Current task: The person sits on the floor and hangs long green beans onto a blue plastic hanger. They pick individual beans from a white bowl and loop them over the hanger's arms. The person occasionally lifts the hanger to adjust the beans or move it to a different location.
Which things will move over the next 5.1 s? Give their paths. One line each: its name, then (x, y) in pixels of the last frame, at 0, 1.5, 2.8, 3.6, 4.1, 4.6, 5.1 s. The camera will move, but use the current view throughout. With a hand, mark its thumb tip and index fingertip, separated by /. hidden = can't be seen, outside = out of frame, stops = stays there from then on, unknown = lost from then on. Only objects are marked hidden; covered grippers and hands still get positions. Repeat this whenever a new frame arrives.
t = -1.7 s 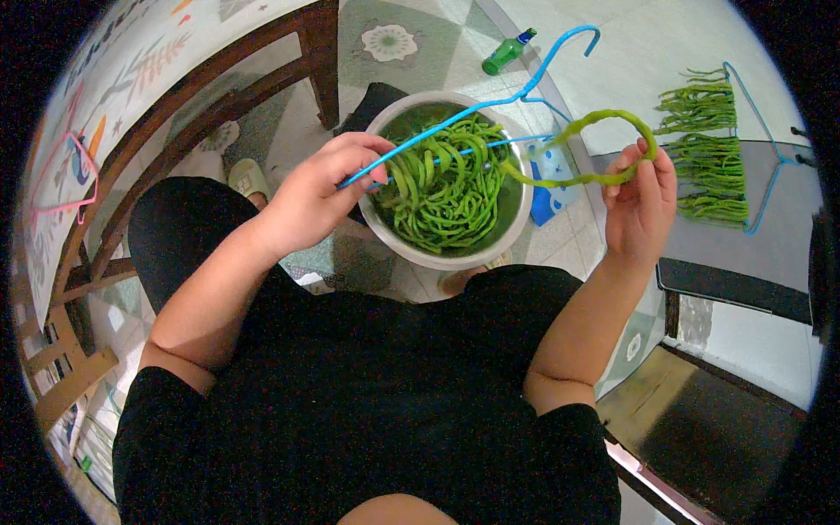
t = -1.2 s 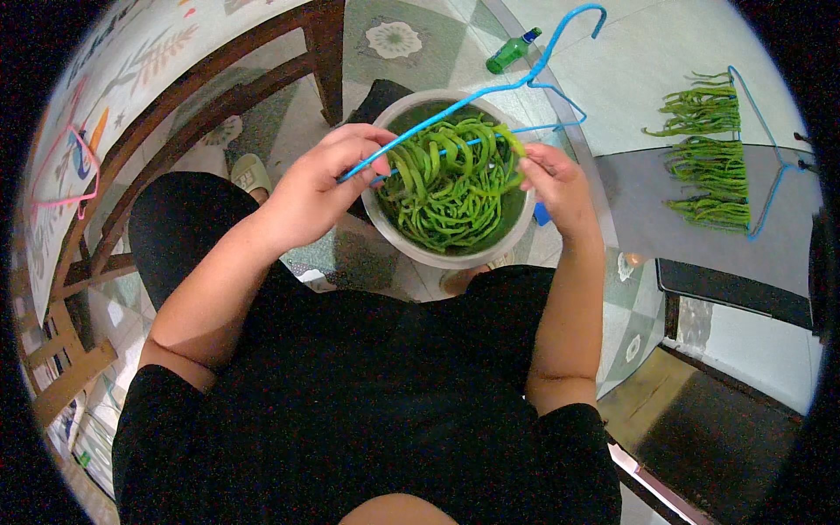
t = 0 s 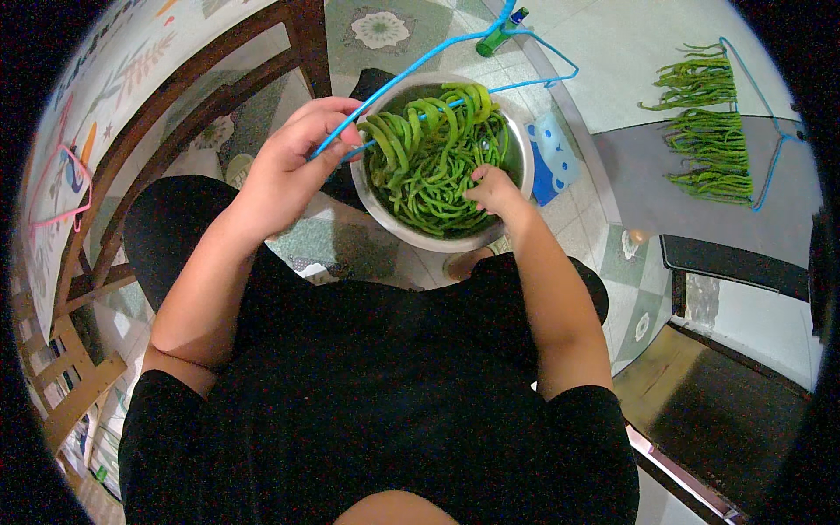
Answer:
blue plastic hanger: (459, 39) (479, 85) (465, 28) (404, 9) outside (433, 24) (426, 20)
bunch of long green beans: (413, 131) (428, 147) (426, 96) (383, 81) (402, 89) (380, 104) (373, 110)
long green bean: (482, 97) (483, 129) (507, 63) (468, 36) (475, 50) hidden hidden
long green bean: (470, 192) (505, 120) (524, 49) (498, 20) (539, 31) (463, 57) (417, 75)
left hand: (348, 146)/(353, 144) (365, 169)/(372, 162) (290, 119)/(304, 115) (262, 114)/(274, 108) (276, 124)/(288, 119) (289, 135)/(295, 133) (292, 127)/(297, 124)
right hand: (465, 192)/(474, 181) (528, 108)/(521, 101) (530, 73)/(535, 61) (507, 147)/(505, 149) (544, 56)/(545, 48) (477, 65)/(475, 62) (427, 83)/(427, 80)

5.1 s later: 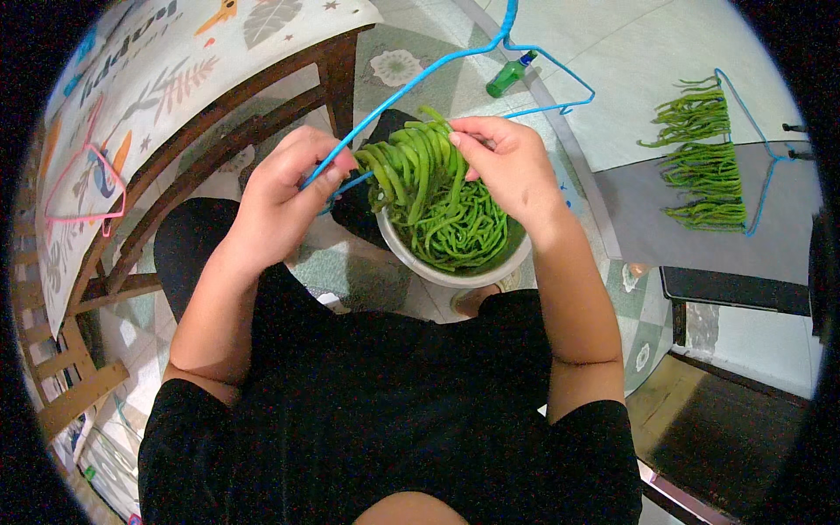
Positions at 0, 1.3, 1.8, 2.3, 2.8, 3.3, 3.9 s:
blue plastic hanger: (462, 85) (469, 98) (467, 95) (499, 80) (517, 118) (505, 129) (501, 128)
bunch of long green beans: (409, 160) (386, 180) (410, 160) (431, 148) (450, 176) (473, 168) (447, 185)
long green bean: (446, 129) hidden (473, 132) (492, 114) (502, 160) (499, 151) (499, 123)
left hand: (341, 171)/(346, 168) (356, 174)/(365, 168) (352, 169)/(364, 159) (363, 147)/(378, 133) (375, 122)/(392, 97) (495, 171)/(502, 142) (505, 125)/(497, 95)
right hand: (455, 137)/(454, 133) (403, 196)/(395, 150) (451, 163)/(452, 96) (514, 152)/(522, 101) (533, 178)/(530, 169) (525, 175)/(523, 171) (512, 183)/(513, 175)

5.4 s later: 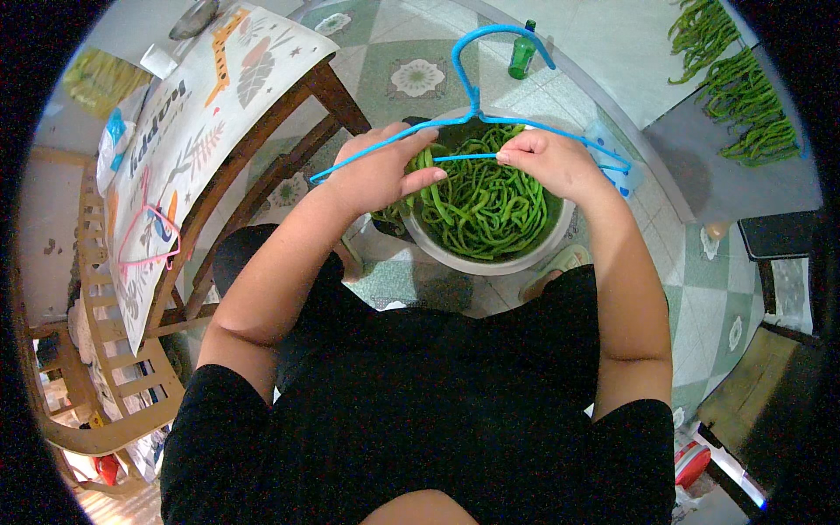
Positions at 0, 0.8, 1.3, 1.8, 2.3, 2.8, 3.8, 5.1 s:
blue plastic hanger: (475, 129) (493, 120) (499, 49) (515, 34) (508, 28) (514, 29) (526, 39) (490, 55)
bunch of long green beans: (409, 173) (411, 173) (413, 148) (478, 105) (476, 104) (458, 125) (457, 136) (403, 175)
left hand: (437, 176)/(431, 133) (403, 146)/(411, 143) (399, 74)/(422, 66) (485, 38)/(503, 38) (490, 25)/(510, 29) (494, 29)/(513, 31) (502, 41)/(522, 45) (449, 66)/(472, 64)
right hand: (501, 159)/(507, 161) (515, 153)/(520, 155) (526, 118)/(539, 107) (437, 155)/(460, 141) (432, 162)/(449, 141) (459, 133)/(467, 102) (494, 101)/(496, 76) (429, 169)/(424, 143)

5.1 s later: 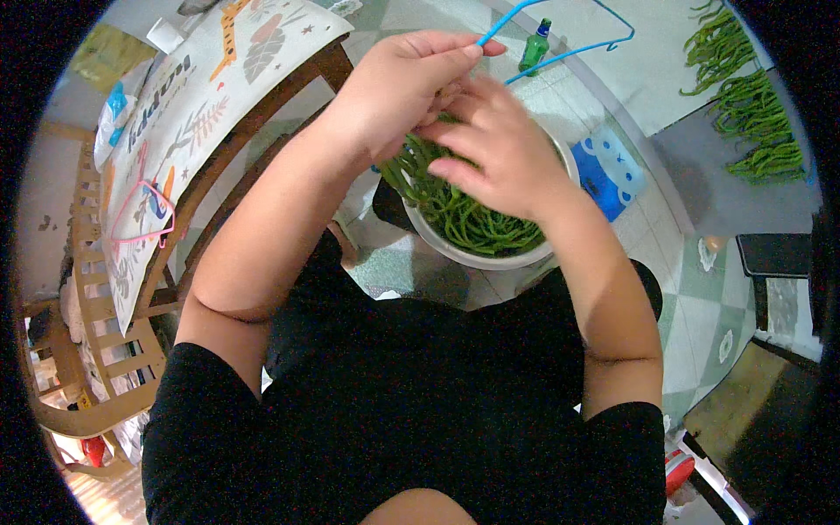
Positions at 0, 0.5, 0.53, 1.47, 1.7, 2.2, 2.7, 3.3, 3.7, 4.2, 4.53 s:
blue plastic hanger: (518, 46) (449, 37) (445, 37) (455, 38) (452, 33) (446, 42) (453, 47) (461, 50) (455, 47) (449, 53) (459, 60)
bunch of long green beans: (417, 160) (370, 150) (367, 150) (377, 152) (376, 152) (369, 154) (381, 152) (389, 165) (385, 168) (381, 176) (390, 175)
long green bean: hidden (480, 202) (480, 204) (605, 18) (593, 12) (582, 20) (511, 46) (559, 22) (526, 84) (569, 76) (601, 52)
left hand: (476, 52)/(498, 54) (408, 55)/(430, 51) (407, 54)/(429, 51) (417, 67)/(439, 63) (419, 65)/(442, 62) (400, 63)/(427, 61) (400, 63)/(429, 66) (422, 77)/(451, 80) (423, 76)/(449, 79) (424, 81)/(448, 83) (434, 82)/(457, 84)
right hand: (443, 157)/(440, 129) (496, 201)/(493, 192) (497, 203)/(493, 193) (640, 56)/(605, 37) (613, 56)/(586, 28) (601, 61)/(569, 27) (523, 76)/(511, 50) (553, 62)/(546, 35) (541, 66)/(537, 62) (566, 93)/(559, 94) (595, 70)/(567, 44)

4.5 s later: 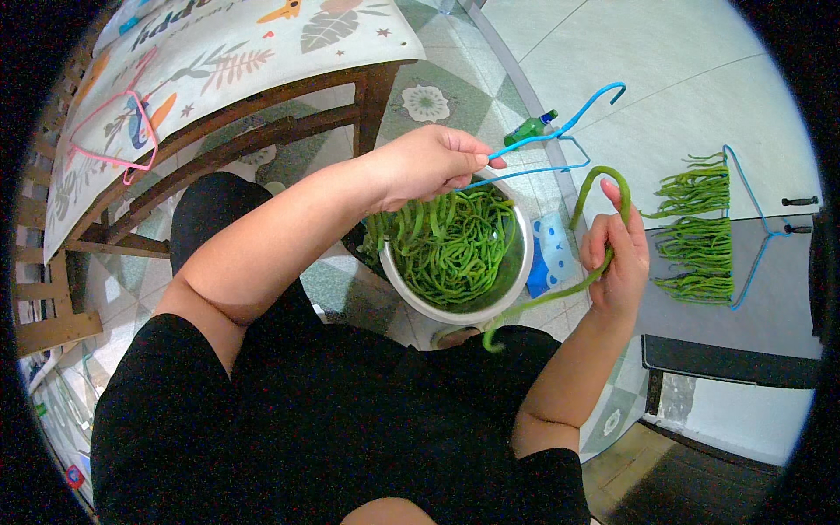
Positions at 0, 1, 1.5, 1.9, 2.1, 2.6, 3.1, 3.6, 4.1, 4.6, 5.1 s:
blue plastic hanger: (521, 155) (539, 176) (529, 135) (523, 131) (523, 136) (550, 185) (543, 184) (544, 178) (538, 165) (530, 157) (539, 170)
bunch of long green beans: (413, 220) (416, 235) (413, 199) (408, 198) (411, 202) (438, 232) (427, 232) (429, 229) (432, 216) (426, 211) (431, 222)
long green bean: (625, 203) (472, 210) (471, 177) (465, 173) (464, 179) hidden hidden hidden hidden hidden hidden
long green bean: hidden hidden hidden (471, 241) (530, 250) (531, 177) (499, 199) (490, 205) (489, 199) (484, 193) (487, 199)
long green bean: hidden hidden hidden hidden hidden hidden hidden hidden (460, 239) (530, 206) (568, 181)
left hand: (493, 163)/(505, 171) (504, 180)/(513, 191) (494, 132)/(510, 145) (483, 125)/(500, 136) (487, 138)/(503, 148) (511, 189)/(521, 198) (506, 187)/(515, 196) (509, 183)/(516, 193) (505, 169)/(516, 180) (497, 162)/(510, 172) (499, 175)/(510, 184)
right hand: (614, 214)/(602, 184) (470, 214)/(480, 192) (486, 247)/(485, 241) (471, 247)/(472, 243) (541, 243)/(538, 238) (533, 190)/(528, 178) (509, 204)/(510, 191) (494, 202)/(496, 185) (469, 242)/(478, 240) (542, 226)/(537, 215) (582, 213)/(577, 184)

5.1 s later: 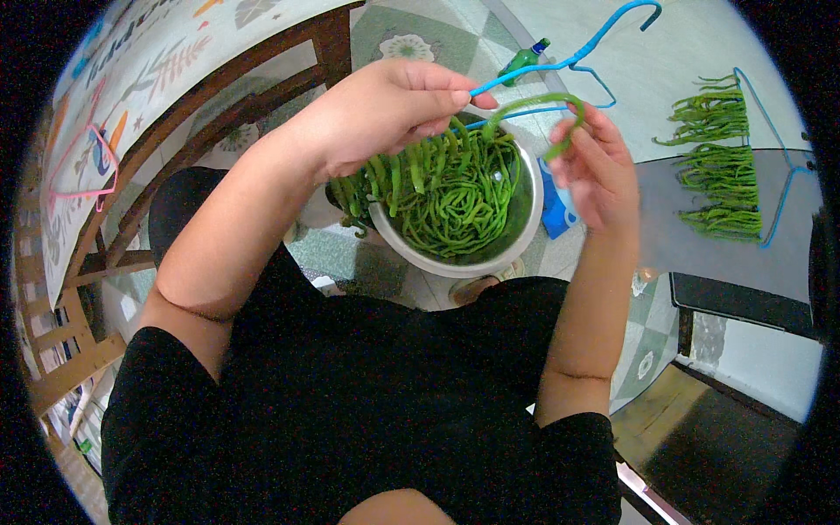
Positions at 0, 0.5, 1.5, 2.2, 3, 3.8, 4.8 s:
blue plastic hanger: (518, 85) (514, 74) (517, 80) (512, 71) (528, 92) (532, 100) (522, 86)
long green bean: (562, 98) (485, 125) (477, 132) (469, 125) hidden hidden hidden
long green bean: hidden hidden hidden (465, 183) (544, 93) (495, 134) (483, 123)
left hand: (469, 98)/(487, 109) (467, 91)/(487, 101) (465, 92)/(487, 101) (458, 85)/(482, 97) (474, 108)/(493, 118) (477, 113)/(497, 125) (466, 102)/(486, 110)
right hand: (585, 134)/(573, 101) (502, 162)/(497, 147) (487, 152)/(491, 143) (482, 184)/(484, 179) (562, 129)/(560, 99) (495, 153)/(513, 147) (494, 187)/(501, 183)

